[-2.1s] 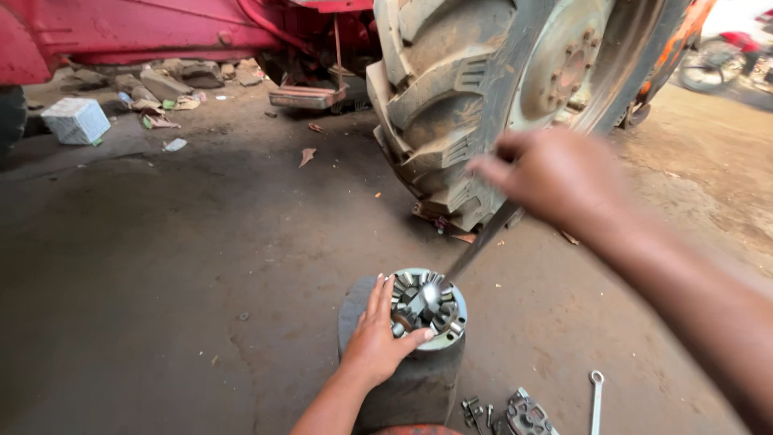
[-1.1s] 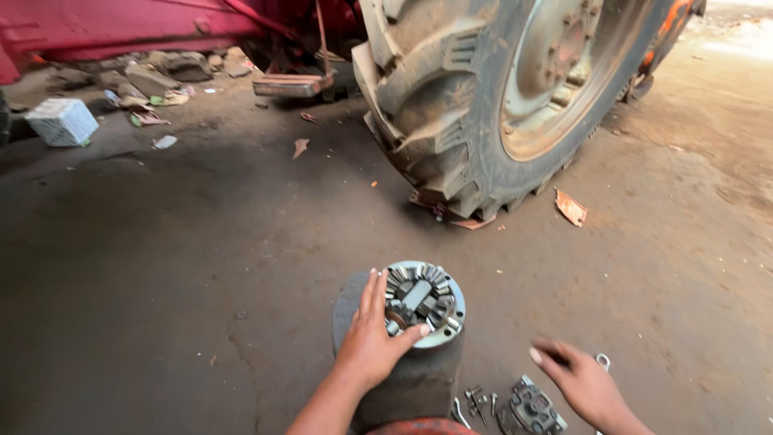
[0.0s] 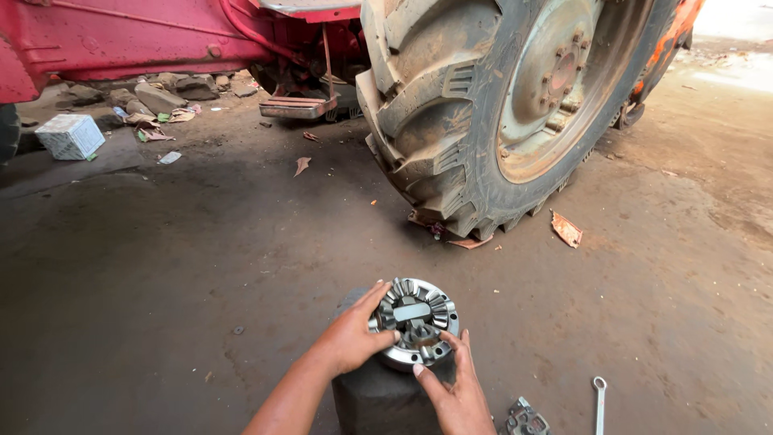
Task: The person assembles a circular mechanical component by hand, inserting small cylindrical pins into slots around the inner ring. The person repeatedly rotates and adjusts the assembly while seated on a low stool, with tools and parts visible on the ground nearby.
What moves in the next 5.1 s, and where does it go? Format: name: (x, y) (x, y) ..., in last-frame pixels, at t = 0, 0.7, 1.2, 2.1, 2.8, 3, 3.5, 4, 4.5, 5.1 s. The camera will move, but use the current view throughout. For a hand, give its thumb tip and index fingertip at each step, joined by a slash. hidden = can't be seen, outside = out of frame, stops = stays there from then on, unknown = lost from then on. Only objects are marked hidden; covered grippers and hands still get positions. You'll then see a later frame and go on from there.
left hand: (393, 335)/(384, 278) (390, 329)/(375, 301) (393, 326)/(376, 292) (390, 320)/(376, 289) stops
right hand: (416, 364)/(442, 330) (432, 345)/(430, 302) (431, 331)/(431, 311) (433, 335)/(439, 297) (438, 333)/(439, 294) (441, 331)/(443, 292) (442, 338)/(443, 296) (442, 337)/(443, 295) (438, 333)/(442, 291) (440, 336)/(443, 299)

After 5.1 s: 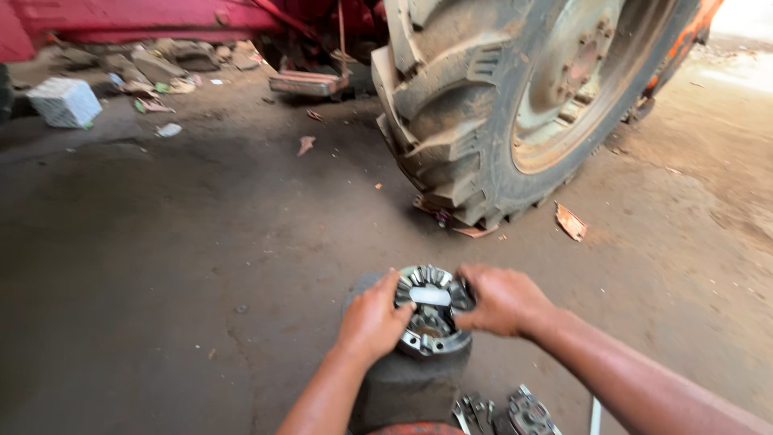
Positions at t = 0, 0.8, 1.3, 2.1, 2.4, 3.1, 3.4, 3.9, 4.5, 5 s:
round steel differential housing: (431, 312) (428, 310) (431, 308) (434, 305) (434, 313) (432, 306) (443, 321) (449, 309) (444, 315) (441, 317)
flat-backed cross shaft with two bevel gears: (430, 296) (428, 294) (432, 296) (434, 287) (441, 280) (436, 289) (470, 280) outside outside outside
left hand: (408, 305)/(392, 270) (411, 303)/(402, 278) (412, 302)/(403, 274) (412, 297)/(403, 267) (414, 288)/(405, 256) (415, 294)/(408, 260) (448, 289)/(439, 247) (451, 316)/(419, 268) (437, 318)/(416, 275) (435, 317)/(413, 273)
right hand: (458, 322)/(461, 285) (461, 318)/(463, 279) (455, 319)/(461, 278) (454, 313)/(462, 274) (456, 310)/(464, 276) (439, 308)/(444, 286) (465, 298)/(473, 279) outside outside outside

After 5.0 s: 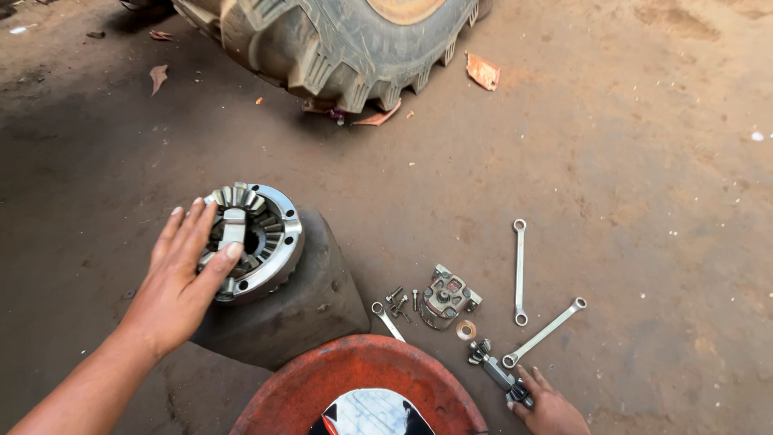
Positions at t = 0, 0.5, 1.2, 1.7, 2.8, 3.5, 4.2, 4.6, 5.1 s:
round steel differential housing: (250, 243) (264, 231) (267, 240) (273, 241) (262, 246) (250, 235) (239, 229) (234, 233) (236, 235)
flat-backed cross shaft with two bevel gears: (500, 373) (457, 371) stops
notched cross shaft with two bevel gears: (233, 230) (252, 215) (266, 228) (275, 228) (263, 235) (253, 223) (241, 218) (233, 224) (236, 225)
left hand: (233, 247)/(209, 200) (263, 243)/(230, 199) (214, 249)/(205, 239) (228, 254)/(222, 249) (229, 256)/(226, 246) (216, 248)/(223, 224) (211, 232)/(192, 214) (196, 226)/(188, 209) (206, 237)/(191, 203)
right hand: (512, 400)/(522, 360) (453, 273)/(458, 249) (304, 217)/(330, 211) (310, 220)/(324, 231) (285, 218)/(298, 211) (272, 222)/(283, 208) (264, 215)/(274, 186) (280, 226)/(278, 196) (265, 231)/(267, 195)

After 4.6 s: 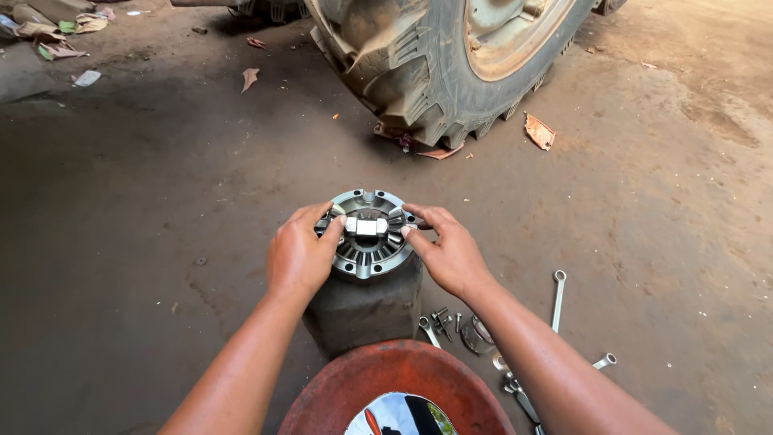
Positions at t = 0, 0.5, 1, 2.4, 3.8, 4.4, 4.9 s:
round steel differential housing: (367, 234) (370, 236) (368, 235) (369, 237) (369, 239) (382, 240) (375, 235)
notched cross shaft with two bevel gears: (366, 227) (370, 228) (368, 226) (371, 228) stops
left hand: (339, 222)/(329, 206) (344, 233)/(333, 202) (345, 233)/(334, 202) (345, 236)/(327, 204) (344, 234)/(328, 206) (355, 228)/(337, 206) (284, 170)/(264, 150)

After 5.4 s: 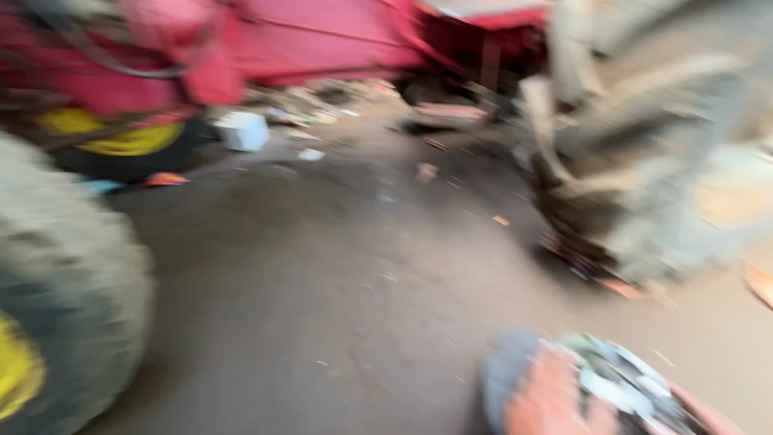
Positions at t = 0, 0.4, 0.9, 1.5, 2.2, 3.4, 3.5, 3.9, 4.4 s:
round steel differential housing: (610, 389) (638, 427) (649, 425) (643, 426) (635, 421) (627, 416) (625, 416) (627, 416) (631, 420)
notched cross shaft with two bevel gears: (614, 389) (640, 418) (650, 416) (641, 415) (636, 412) (629, 407) (627, 406) (629, 406) (632, 410)
left hand: (586, 396)/(555, 351) (616, 411)/(585, 364) (620, 419)/(582, 357) (606, 397)/(590, 358) (603, 389)/(586, 355) stops
right hand: (645, 414)/(657, 384) outside/(692, 419) outside outside/(694, 399) (687, 431)/(683, 415) (677, 431)/(675, 401) (676, 428)/(670, 412) (679, 434)/(684, 397) outside/(682, 400)

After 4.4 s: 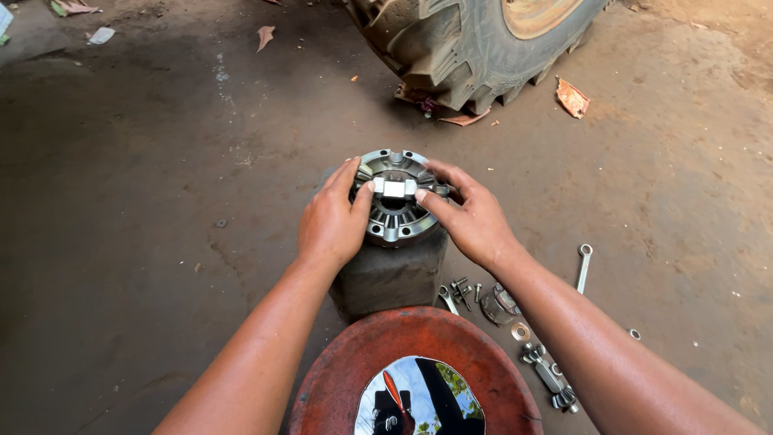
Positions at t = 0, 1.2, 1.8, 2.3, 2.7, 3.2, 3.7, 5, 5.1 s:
right hand: (423, 194)/(428, 168) (428, 183)/(431, 188) (427, 182)/(428, 190) (428, 188)/(427, 178) (428, 188)/(430, 175) (425, 188)/(431, 168) (427, 185)/(426, 194) (424, 186)/(428, 188) (425, 188)/(429, 194)

